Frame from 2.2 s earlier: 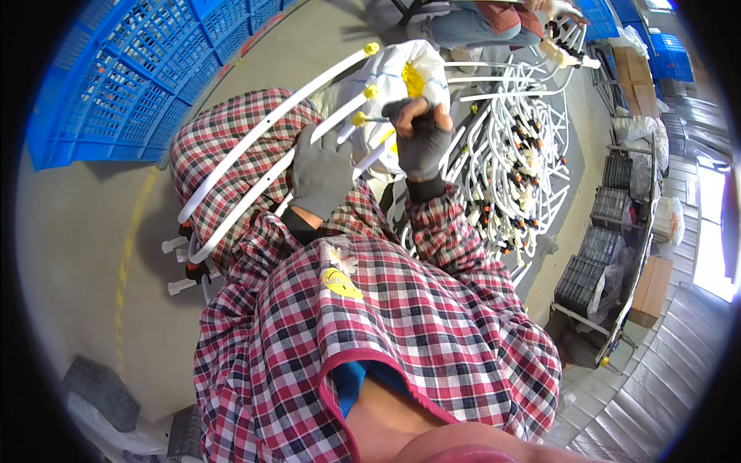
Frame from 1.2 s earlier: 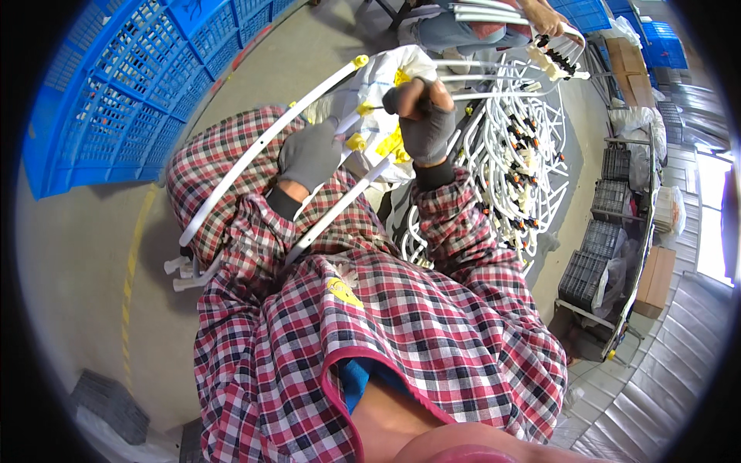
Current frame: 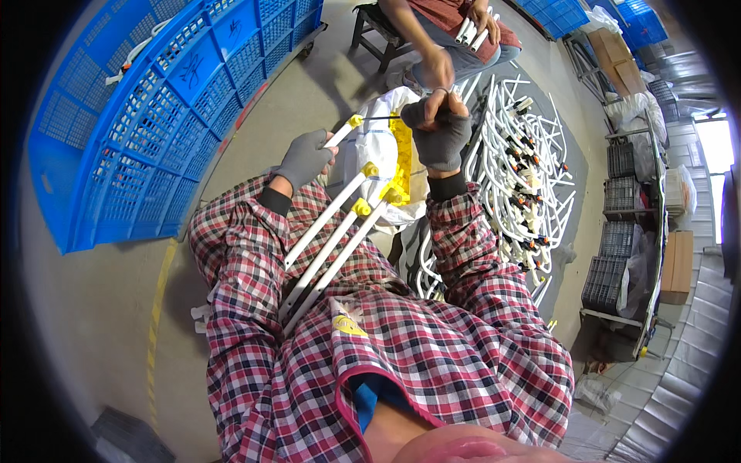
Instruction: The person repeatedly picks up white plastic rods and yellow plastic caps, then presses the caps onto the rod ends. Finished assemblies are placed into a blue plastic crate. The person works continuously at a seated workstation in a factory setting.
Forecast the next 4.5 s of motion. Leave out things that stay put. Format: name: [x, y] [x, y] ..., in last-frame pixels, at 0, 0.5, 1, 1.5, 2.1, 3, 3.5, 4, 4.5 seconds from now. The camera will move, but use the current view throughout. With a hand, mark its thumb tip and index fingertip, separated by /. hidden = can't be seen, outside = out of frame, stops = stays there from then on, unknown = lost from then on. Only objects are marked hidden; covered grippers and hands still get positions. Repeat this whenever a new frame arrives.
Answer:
black screwdriver: [399, 117] [379, 119] [392, 131] [537, 184] [408, 202] [410, 194] stops
bunch of white tube frames with yellow caps: [329, 241] [331, 244] [335, 245] [333, 245] [309, 250] [269, 305] [267, 297] [234, 339] outside
left hand: [334, 150]/[330, 138] [338, 159]/[333, 150] [349, 164]/[341, 162] [346, 180]/[336, 181] [237, 234]/[224, 219] [198, 328]/[203, 312] [191, 316]/[203, 303] [189, 373]/[190, 369] outside
right hand: [457, 93]/[433, 119] [420, 86]/[391, 115] [422, 100]/[405, 120] [619, 244]/[576, 251] [424, 179]/[429, 170] [299, 283]/[292, 276] [310, 271]/[308, 263] [272, 319]/[253, 312] [246, 462]/outside

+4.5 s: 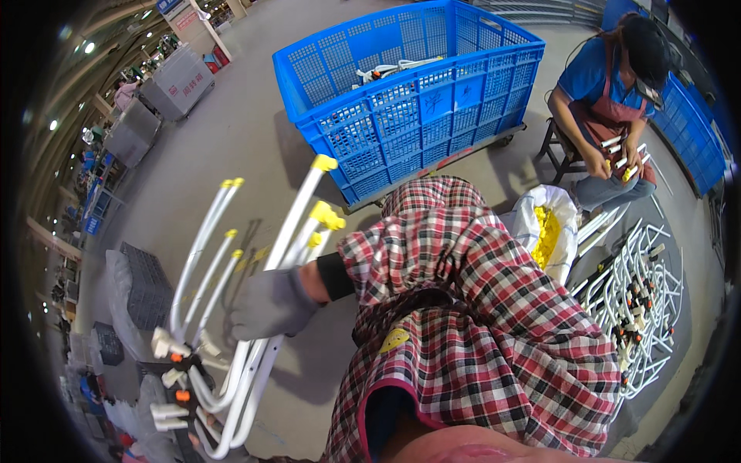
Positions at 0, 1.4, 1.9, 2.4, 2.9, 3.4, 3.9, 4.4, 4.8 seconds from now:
bunch of white tube frames with yellow caps: [245, 347] [308, 36] hidden hidden hidden hidden hidden hidden hidden
bunch of uncapped white tube frames: hidden hidden hidden [550, 377] [521, 413] [521, 405] [489, 398] [474, 439] [506, 460]
left hand: [192, 432]/[197, 410] [252, 104]/[240, 88] [299, 128]/[294, 117] [354, 186]/[358, 196] [357, 180]/[359, 191] [349, 178]/[353, 189] [342, 166]/[346, 179] [393, 157]/[388, 162] [424, 197]/[423, 200]
right hand: [274, 332]/[255, 328] [376, 26]/[375, 7] [528, 374]/[528, 376] [530, 360]/[545, 354] [511, 427]/[523, 424] [510, 415]/[526, 414] [477, 390]/[479, 398] [463, 435]/[462, 436] [545, 462]/[539, 457]

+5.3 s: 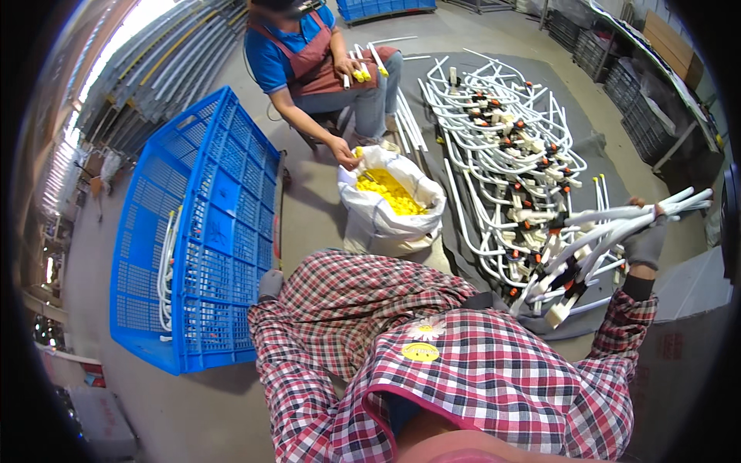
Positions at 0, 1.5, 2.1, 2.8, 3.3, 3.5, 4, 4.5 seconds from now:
bunch of uncapped white tube frames: [602, 237] [300, 331] [311, 317] [350, 307] [349, 321] [354, 319] [357, 278] [351, 243]
single white tube frame: hidden hidden hidden [333, 286] [272, 326] [312, 301] [318, 287] [319, 275]
left hand: [279, 272]/[281, 273] [308, 401]/[281, 414] [338, 395]/[302, 400] [343, 321]/[327, 311] [275, 331]/[267, 321] [314, 316]/[304, 303] [328, 303]/[309, 291] [323, 276]/[311, 264]
right hand: [654, 206]/[641, 204] [293, 374]/[290, 387] [307, 299]/[297, 316] [380, 234]/[378, 229] [354, 294]/[343, 278] [371, 289]/[364, 278] [358, 268]/[354, 254] [369, 226]/[368, 220]

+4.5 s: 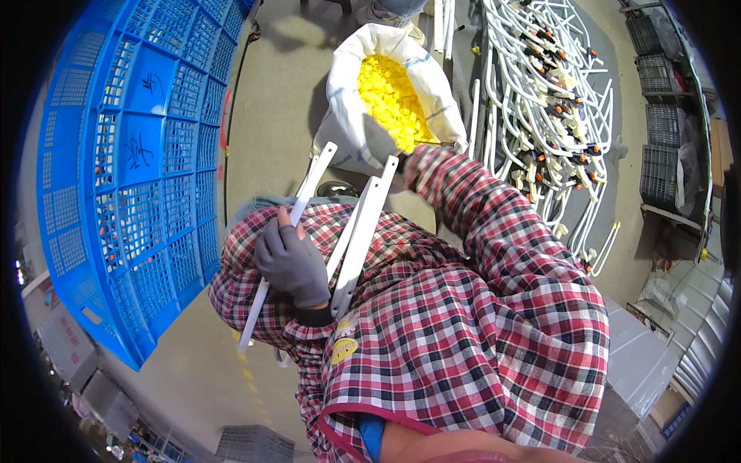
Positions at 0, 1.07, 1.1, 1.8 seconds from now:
single white tube frame: [289, 222] [285, 206] stops
left hand: [294, 222]/[280, 208] [289, 203]/[275, 193] stops
right hand: [356, 130]/[355, 121] [403, 128]/[408, 120] [407, 126]/[412, 119] [405, 152]/[405, 149]

